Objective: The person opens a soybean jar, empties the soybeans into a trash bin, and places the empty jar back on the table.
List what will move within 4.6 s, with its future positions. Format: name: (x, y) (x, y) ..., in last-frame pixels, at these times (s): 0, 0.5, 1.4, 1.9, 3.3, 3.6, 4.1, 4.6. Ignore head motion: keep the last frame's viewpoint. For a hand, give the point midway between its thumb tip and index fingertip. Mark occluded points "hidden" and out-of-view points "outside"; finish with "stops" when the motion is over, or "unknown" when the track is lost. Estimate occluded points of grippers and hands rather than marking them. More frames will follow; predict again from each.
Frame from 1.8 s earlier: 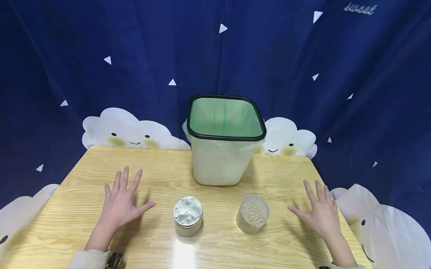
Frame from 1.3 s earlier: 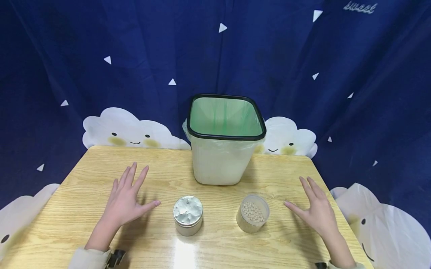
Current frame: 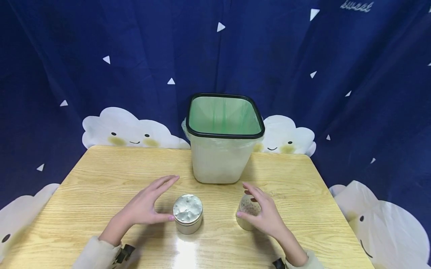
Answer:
clear plastic jar: (189, 221) (189, 221) (189, 221) (189, 221) (195, 213) (197, 212) (200, 212) (201, 211)
left hand: (179, 196) (182, 196) (183, 199) (182, 198) (190, 201) (196, 203) stops
right hand: (241, 197) (218, 207) (204, 214) (197, 213) (193, 210) (194, 208) stops

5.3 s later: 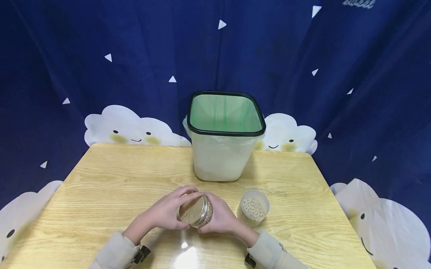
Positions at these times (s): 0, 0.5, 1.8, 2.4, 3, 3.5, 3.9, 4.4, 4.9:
clear plastic jar: (203, 213) (205, 211) (207, 208) (205, 208) (208, 208) (210, 209) (214, 206) (216, 206) (220, 203)
silver metal jar lid: (193, 209) (193, 207) (192, 204) (176, 201) (161, 203) (151, 204) (149, 208) (151, 210) (151, 211)
left hand: (198, 210) (200, 206) (198, 202) (181, 200) (166, 202) (157, 203) (154, 205) (154, 200) (162, 187)
right hand: (200, 211) (200, 211) (204, 209) (207, 209) (210, 209) (213, 209) (216, 206) (218, 206) (221, 204)

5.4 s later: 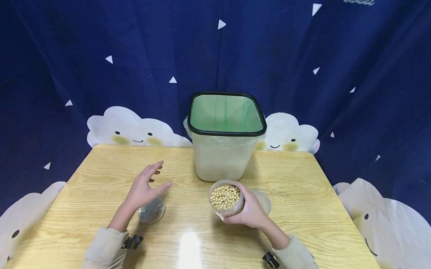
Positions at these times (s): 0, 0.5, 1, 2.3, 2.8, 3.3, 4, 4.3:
clear plastic jar: (226, 200) (230, 197) (233, 195) (260, 171) (276, 150) (287, 123) (283, 100) (274, 96)
left hand: (169, 172) (175, 149) (181, 126) (198, 116) (198, 116) unknown
right hand: (226, 200) (230, 198) (232, 196) (258, 171) (275, 150) (285, 122) (282, 98) (275, 94)

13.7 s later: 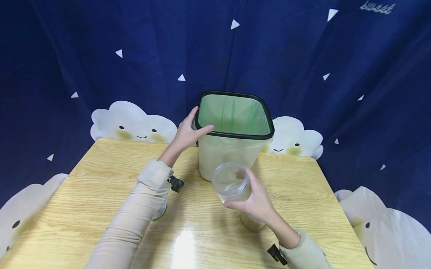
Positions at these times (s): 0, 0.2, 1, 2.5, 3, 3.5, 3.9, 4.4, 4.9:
clear plastic jar: (232, 183) (230, 185) (214, 198) (206, 209) stops
right hand: (233, 184) (231, 185) (217, 197) (209, 208) (212, 207) (217, 203) (223, 201) (233, 199) (243, 202)

